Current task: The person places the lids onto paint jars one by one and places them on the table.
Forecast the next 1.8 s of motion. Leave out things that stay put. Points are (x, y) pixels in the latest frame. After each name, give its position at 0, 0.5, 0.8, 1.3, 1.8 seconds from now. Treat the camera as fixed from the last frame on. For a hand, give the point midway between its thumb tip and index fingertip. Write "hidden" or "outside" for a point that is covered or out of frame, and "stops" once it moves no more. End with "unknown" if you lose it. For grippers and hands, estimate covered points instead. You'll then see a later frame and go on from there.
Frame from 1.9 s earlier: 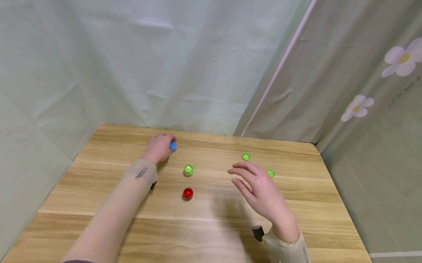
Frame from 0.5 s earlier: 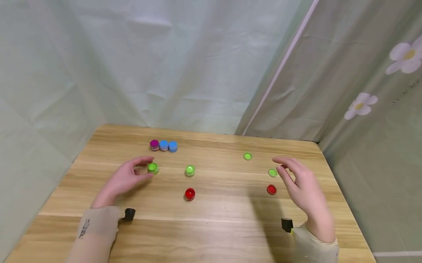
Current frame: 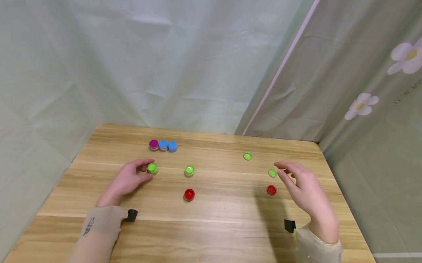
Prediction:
small green paint jar: (152, 169) (152, 169) (155, 157) (181, 157) (184, 158)
left hand: (146, 168) (146, 168) (149, 158) (177, 159) (179, 160)
right hand: (270, 169) (269, 169) (268, 171) (262, 172) (264, 173)

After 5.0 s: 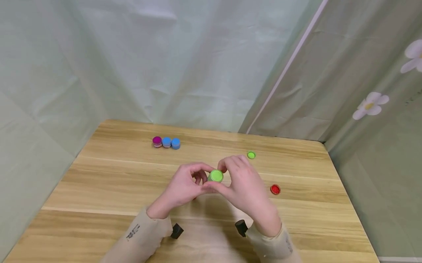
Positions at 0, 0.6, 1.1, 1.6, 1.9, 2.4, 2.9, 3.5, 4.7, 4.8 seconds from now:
right hand: (206, 180) (205, 169) (206, 173) (205, 179) (208, 181) (213, 166) (208, 174) (207, 182) (209, 179) (209, 179)

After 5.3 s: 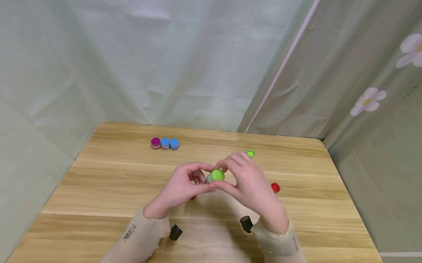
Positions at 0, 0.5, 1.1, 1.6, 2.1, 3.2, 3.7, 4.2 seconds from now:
small green paint jar: (214, 178) (212, 176) (213, 178) (211, 175) (211, 174) (210, 173) (210, 170) (188, 145)
green jar lid: (218, 175) (216, 172) (216, 175) (215, 172) (214, 171) (213, 170) (212, 168) (188, 143)
left hand: (208, 180) (208, 179) (207, 179) (206, 178) (206, 175) (205, 174) (205, 170) (184, 145)
right hand: (206, 179) (207, 169) (205, 177) (205, 176) (203, 174) (203, 174) (202, 170) (218, 159)

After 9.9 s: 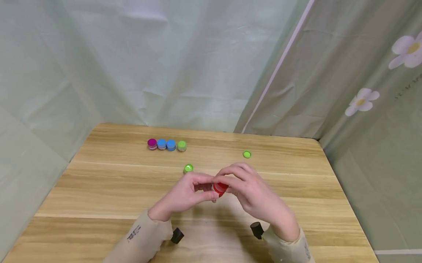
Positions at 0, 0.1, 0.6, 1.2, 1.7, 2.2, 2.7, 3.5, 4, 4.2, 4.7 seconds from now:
right hand: (211, 186) (212, 189) (215, 186) (212, 180) (212, 186) (218, 182) (216, 181) (211, 186) (213, 174) (214, 178) (210, 185)

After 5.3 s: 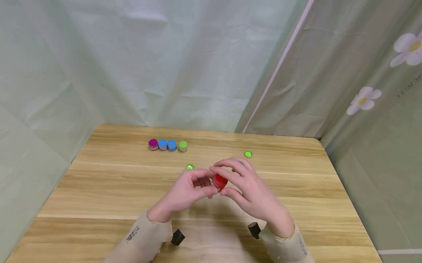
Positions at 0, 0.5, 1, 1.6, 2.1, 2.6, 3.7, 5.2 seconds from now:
small red paint jar: (218, 183) (218, 189) (217, 191) (201, 166) (192, 146) stops
red jar lid: (221, 180) (221, 186) (219, 189) (199, 163) (192, 143) (194, 147) stops
left hand: (213, 184) (213, 188) (214, 191) (198, 166) (187, 146) (188, 148) (175, 147) (186, 164)
right hand: (207, 180) (210, 191) (208, 194) (226, 169) (236, 160) (235, 163) (239, 168) (246, 158)

